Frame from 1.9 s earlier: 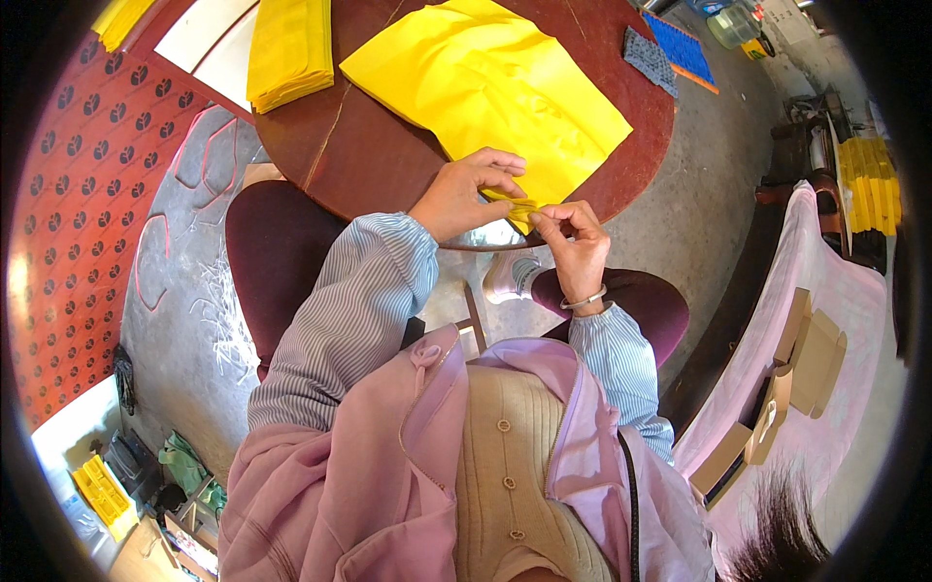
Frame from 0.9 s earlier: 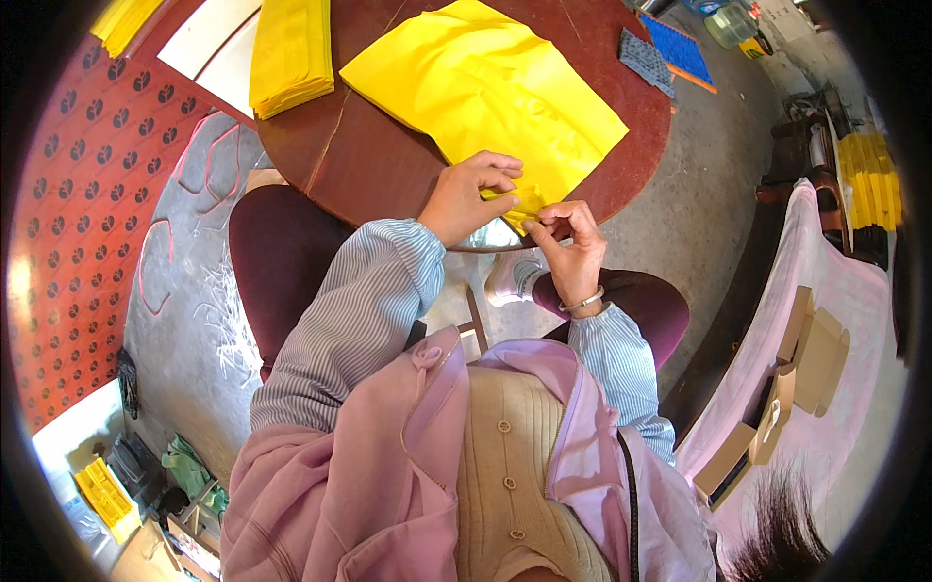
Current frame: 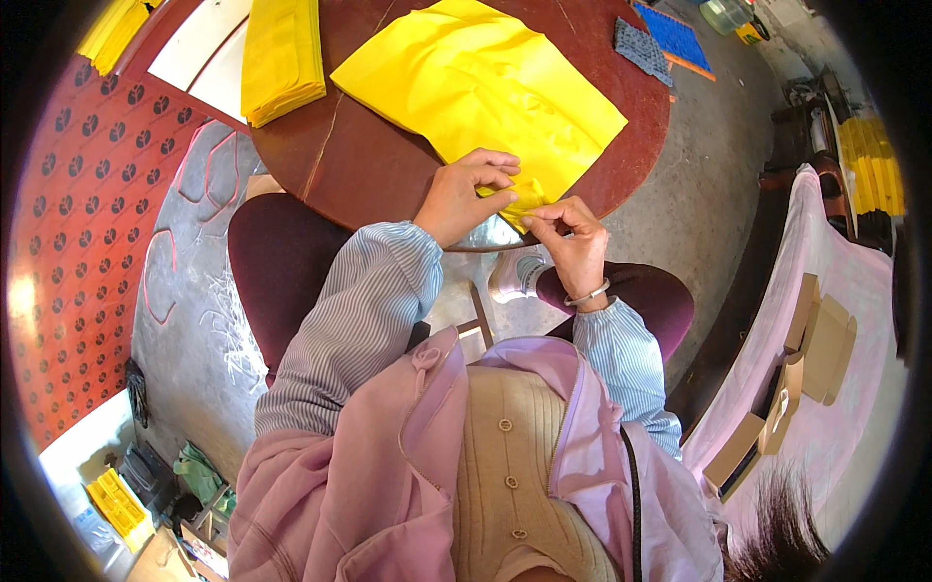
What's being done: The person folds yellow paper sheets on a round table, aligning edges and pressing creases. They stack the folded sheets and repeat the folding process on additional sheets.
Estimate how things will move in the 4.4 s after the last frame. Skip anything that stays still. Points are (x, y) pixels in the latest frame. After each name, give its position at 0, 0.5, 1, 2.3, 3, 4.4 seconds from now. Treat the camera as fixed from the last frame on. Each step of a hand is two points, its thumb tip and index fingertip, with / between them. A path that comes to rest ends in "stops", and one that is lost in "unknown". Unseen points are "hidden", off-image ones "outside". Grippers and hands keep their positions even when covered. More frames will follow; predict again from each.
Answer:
stack of unfolded yellow sheets: (486, 97) (484, 98) (484, 98) (480, 91) (483, 56) (488, 15)
right hand: (528, 221)/(534, 215) (531, 217)/(534, 211) (530, 216)/(537, 211) (557, 200)/(549, 177) (583, 127)/(567, 103) (574, 87)/(559, 63)

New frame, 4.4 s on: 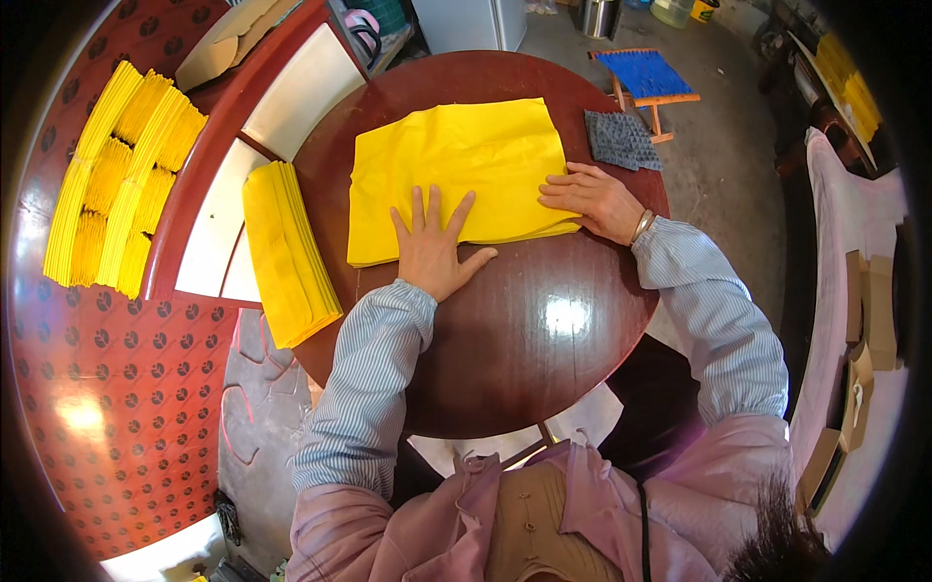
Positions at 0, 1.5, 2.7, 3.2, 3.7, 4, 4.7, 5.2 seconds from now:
single yellow paper sheet: hidden (484, 327) (484, 314) (484, 316) (485, 311) (487, 307) stops
left hand: (493, 253)/(469, 195) (489, 392)/(508, 354) (398, 369)/(345, 331) (399, 369)/(343, 334) (410, 366)/(418, 341) (462, 351)/(436, 315) (489, 349)/(450, 305) (479, 345)/(445, 303)
right hand: (566, 214)/(544, 199) (602, 370)/(585, 357) (608, 314)/(613, 311) (602, 315)/(615, 314) (598, 311)/(607, 309) (597, 312)/(607, 307) (595, 321)/(602, 295) (534, 334)/(556, 286)

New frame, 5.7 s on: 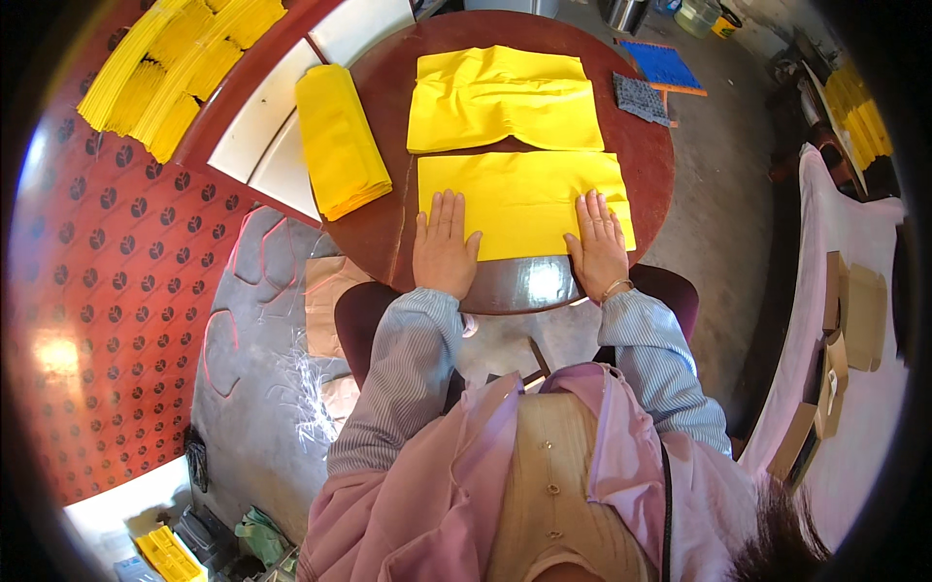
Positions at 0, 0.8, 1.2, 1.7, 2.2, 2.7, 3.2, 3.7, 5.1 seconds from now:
single yellow paper sheet: (523, 205) (523, 203) (519, 203) (522, 210) (518, 219) (508, 212) (511, 241) (520, 254) (519, 243)
left hand: (478, 234)/(460, 195) (506, 207)/(486, 171) unknown
right hand: (566, 234)/(581, 198) (535, 223)/(538, 184) (576, 212)/(588, 177) (592, 224)/(599, 190) (576, 155)/(570, 140) (569, 314)/(564, 290) (630, 257)/(636, 251) (625, 276)/(632, 245) (618, 253)/(600, 239)

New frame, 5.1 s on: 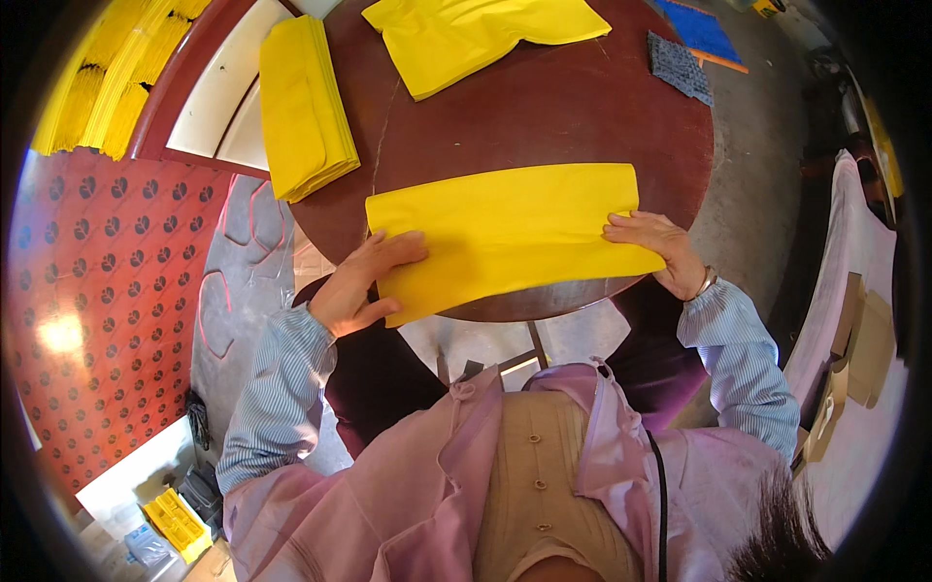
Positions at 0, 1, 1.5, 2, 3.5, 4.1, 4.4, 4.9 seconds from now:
single yellow paper sheet: (513, 233) (497, 213) (496, 211) (504, 207) (512, 205) (505, 203) (528, 197) (518, 208)
left hand: (412, 313)/(420, 239) (401, 255)/(332, 215) (388, 248)/(372, 204) (472, 256)/(471, 218) (477, 264)/(505, 242) (474, 227)/(453, 175) (481, 222)/(484, 173) (437, 245)/(432, 229)
right hand: (632, 252)/(613, 233) (632, 210)/(636, 190) (630, 211)/(621, 193) (634, 204)/(629, 189) (528, 224)/(518, 181) (573, 200)/(587, 152) (533, 225)/(524, 184) (529, 239)/(522, 217)

